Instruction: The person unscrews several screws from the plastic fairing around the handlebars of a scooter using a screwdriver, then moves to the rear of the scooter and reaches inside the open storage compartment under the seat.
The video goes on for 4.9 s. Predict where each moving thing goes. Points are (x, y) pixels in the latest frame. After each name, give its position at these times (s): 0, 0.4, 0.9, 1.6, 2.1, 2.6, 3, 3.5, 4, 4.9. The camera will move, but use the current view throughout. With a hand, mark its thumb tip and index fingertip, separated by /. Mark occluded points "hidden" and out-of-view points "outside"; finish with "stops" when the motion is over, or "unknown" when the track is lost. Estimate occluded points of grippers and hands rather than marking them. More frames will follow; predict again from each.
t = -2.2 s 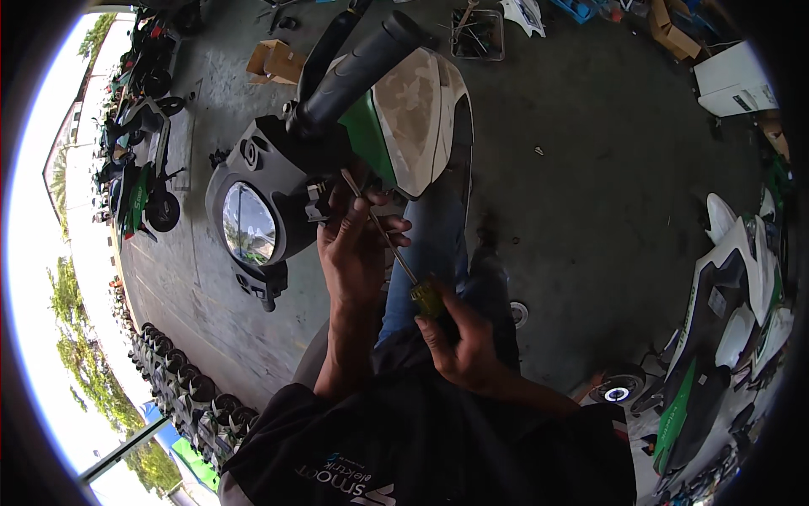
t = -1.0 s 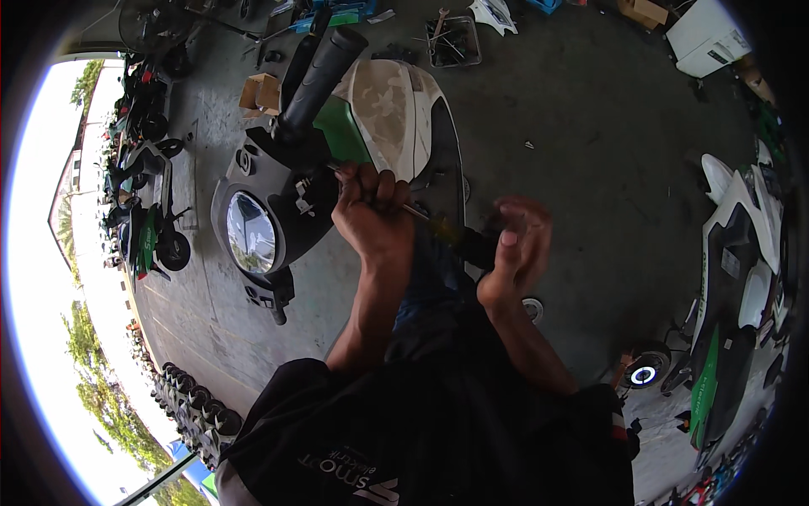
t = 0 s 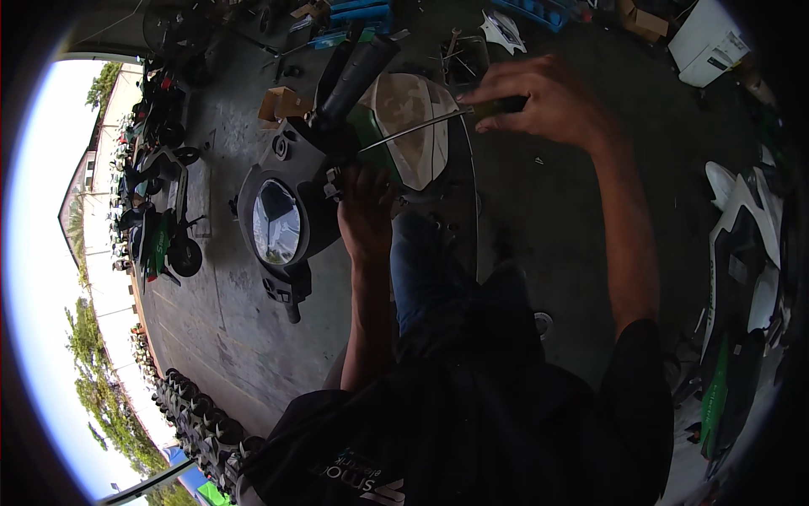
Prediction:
screwdriver with yellow-green and black handle: (453, 115) (430, 140) (352, 153) (545, 230) (388, 304) (270, 369) (295, 345) (268, 347) (278, 357) (300, 329)
scooter handlebar with black fairing and oval display: (278, 221) (278, 221) (278, 221) (283, 221) (295, 211) (279, 232) (282, 227) stops
left hand: (351, 186)/(361, 164) (373, 175)/(367, 163) (352, 178)/(361, 155) (378, 203)/(383, 194) (290, 295)/(282, 290) (308, 300)/(288, 305) (303, 295)/(294, 293) (270, 352)/(275, 339) (267, 359)/(267, 353) (296, 324)/(298, 312)
right hand: (485, 134)/(467, 103) (464, 141)/(431, 132) (372, 137)/(346, 116) (550, 250)/(556, 228) (416, 314)/(397, 281) (291, 381)/(271, 381) (282, 397)/(276, 391) (268, 406)/(266, 394) (272, 412)/(268, 401) (305, 370)/(295, 365)

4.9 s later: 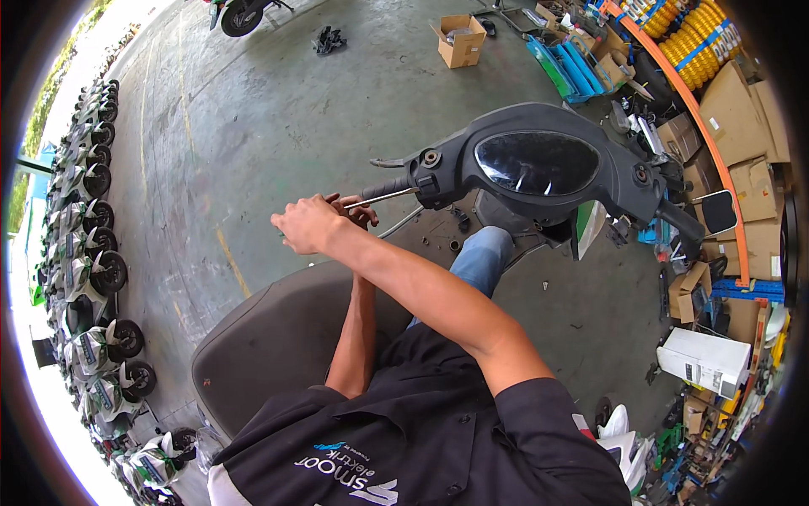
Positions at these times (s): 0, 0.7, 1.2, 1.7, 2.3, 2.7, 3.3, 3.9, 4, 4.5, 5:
screwdriver with yellow-green and black handle: (346, 206) (357, 174) (348, 218) (367, 224) (343, 216) (343, 214) (326, 206) (350, 203) (336, 203) (342, 142) (422, 121)
left hand: (359, 201)/(367, 192) (430, 208)/(413, 193) (415, 193)/(403, 176) (417, 193)/(413, 182) (394, 197)/(395, 194) (355, 188)/(366, 190) (333, 179)/(349, 184) (358, 179)/(371, 173) (364, 178)/(379, 171) (429, 190)/(412, 167) (444, 196)/(413, 153)
right hand: (294, 242)/(286, 224) (318, 178)/(323, 162) (284, 272)/(288, 245) (308, 290)/(305, 262) (319, 266)/(325, 245) (189, 300)/(164, 261) (257, 243)/(260, 244) (306, 219)/(308, 219) (283, 218)/(289, 218) (295, 130)/(307, 119) (379, 101)/(382, 89)

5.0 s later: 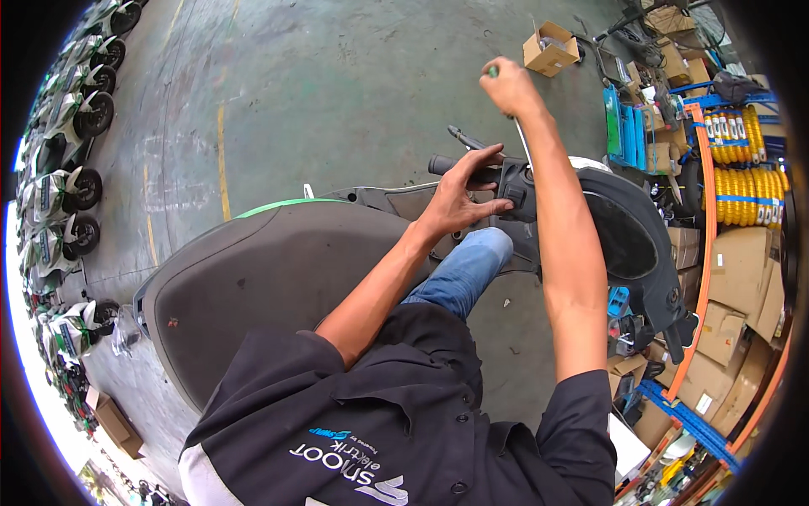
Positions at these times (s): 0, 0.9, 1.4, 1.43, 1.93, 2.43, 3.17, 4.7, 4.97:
screwdriver with yellow-green and black handle: (514, 116) (521, 143) (460, 116) (466, 102) (590, 34) (605, 49) (623, 59) (551, 310) (518, 312)
scooter handlebar with black fairing and oval display: (609, 234) (611, 241) (618, 232) (623, 233) (623, 254) (622, 273) (619, 262) (613, 233) (611, 233)
left hand: (512, 206)/(503, 148) (513, 201)/(514, 164) (527, 174)/(533, 147) (533, 172)/(537, 142) (589, 133)/(592, 103) (618, 138)/(601, 119) (608, 138)/(580, 128) (474, 208)/(481, 184) (485, 177)/(488, 148)
right hand: (486, 72)/(492, 61) (507, 86)/(521, 63) (410, 90)/(397, 69) (413, 72)/(401, 50) outside (558, 5)/outside outside (572, 323)/(575, 323) (526, 337)/(515, 329)

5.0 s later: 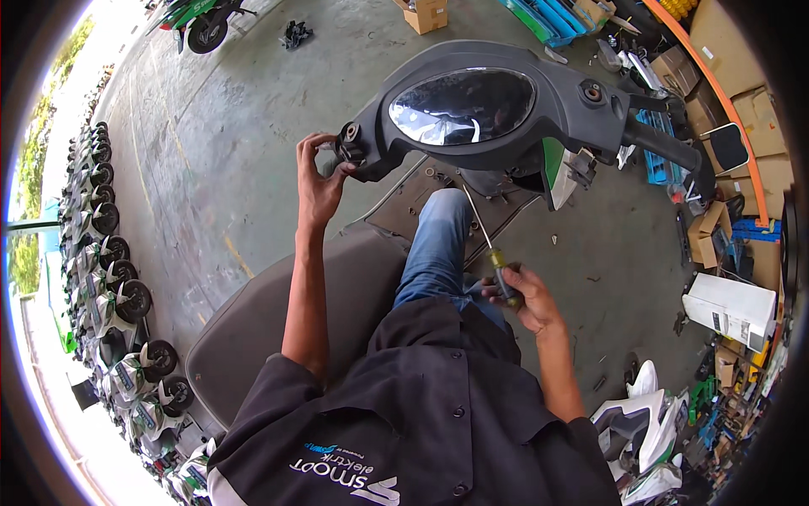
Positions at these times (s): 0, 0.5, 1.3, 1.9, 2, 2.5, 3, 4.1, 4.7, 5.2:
screwdriver with yellow-green and black handle: (490, 247) (404, 252) (379, 256) (411, 245) (408, 246) (397, 251) (380, 260) (379, 262) (397, 253) (370, 248)
scooter handlebar with black fairing and oval display: (460, 108) (468, 104) (466, 103) (478, 107) (478, 109) (486, 119) (476, 115) (487, 115) (486, 109) (461, 106)
left hand: (352, 160)/(334, 140) (367, 176)/(348, 136) (376, 198)/(353, 144) (384, 192)/(355, 150) (383, 192)/(357, 151) (369, 182)/(358, 147) (363, 175)/(355, 152) (369, 173)/(357, 147) (369, 177)/(346, 137) (335, 190)/(301, 153)
right hand: (511, 266)/(505, 264) (400, 271)/(405, 264) (374, 262)/(370, 272) (409, 253)/(408, 232) (404, 253)/(403, 232) (390, 256)/(393, 233) (366, 271)/(377, 242) (359, 274)/(378, 240) (374, 258)/(390, 241) (356, 250)/(352, 254)

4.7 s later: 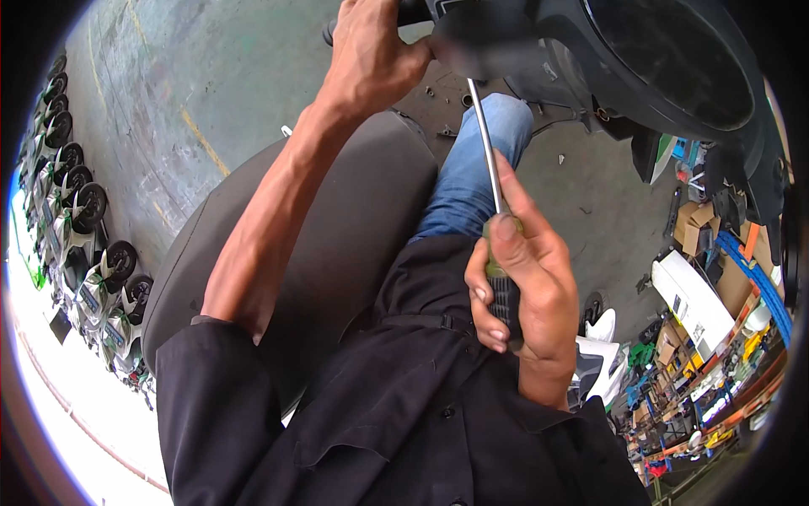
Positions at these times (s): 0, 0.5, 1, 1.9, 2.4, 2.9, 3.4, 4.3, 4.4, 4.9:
screwdriver with yellow-green and black handle: (498, 206) (457, 191) (420, 158) (494, 209) (479, 201) (473, 201) (554, 215) (582, 205) (584, 204) (643, 173)
scooter handlebar with black fairing and oval display: (667, 61) (676, 54) (676, 54) (657, 48) (654, 37) (647, 36) (648, 38) (656, 47) (652, 45) (661, 46)
left hand: (431, 50)/outside (399, 64)/outside (392, 325)/(332, 274) (455, 74)/(425, 1) (439, 80)/outside (439, 67)/(413, 10) (462, 67)/(419, 0) (468, 69)/(435, 1) (463, 69)/outside (460, 67)/(438, 2)
right hand: (475, 219)/(470, 170) (440, 195)/(410, 185) (395, 170)/(387, 180) (494, 236)/(490, 200) (476, 230)/(473, 181) (468, 228)/(469, 178) (547, 238)/(547, 193) (583, 227)/(579, 183) (593, 228)/(587, 181) (650, 199)/(626, 153)

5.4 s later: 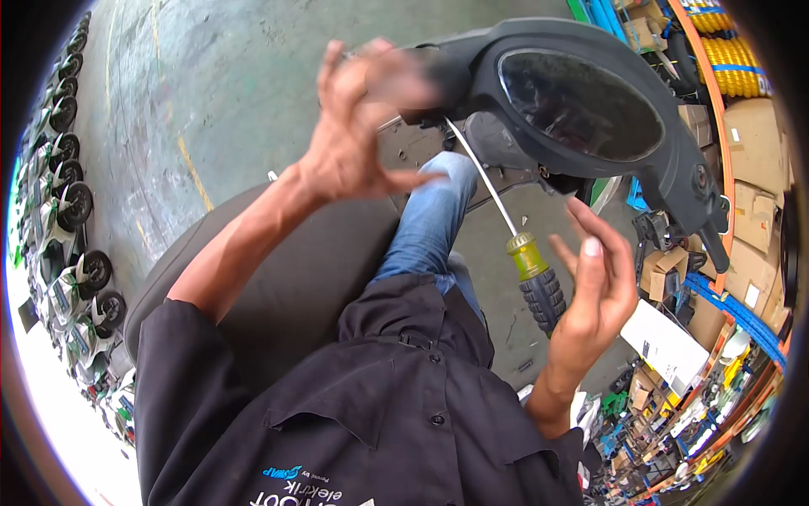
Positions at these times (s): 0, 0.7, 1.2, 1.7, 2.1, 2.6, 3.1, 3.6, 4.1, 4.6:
screwdriver with yellow-green and black handle: (513, 231) (492, 225) (493, 216) (517, 193) (521, 183) (518, 183) (525, 186) (501, 193) (484, 192) (491, 201)
left hand: (439, 175)/(427, 81) (503, 282)/(520, 270) (499, 273)/(526, 264) (519, 252)/(544, 242) (531, 230)/(546, 215) (544, 239)/(558, 220) (539, 239)/(554, 219) (512, 242)/(518, 223) (497, 260)/(503, 247) (500, 268)/(504, 249)
right hand: (581, 243)/(574, 214) (596, 342)/(596, 310) outside/(600, 470) outside/(588, 465) (645, 479)/(620, 433) outside/(629, 500) unknown

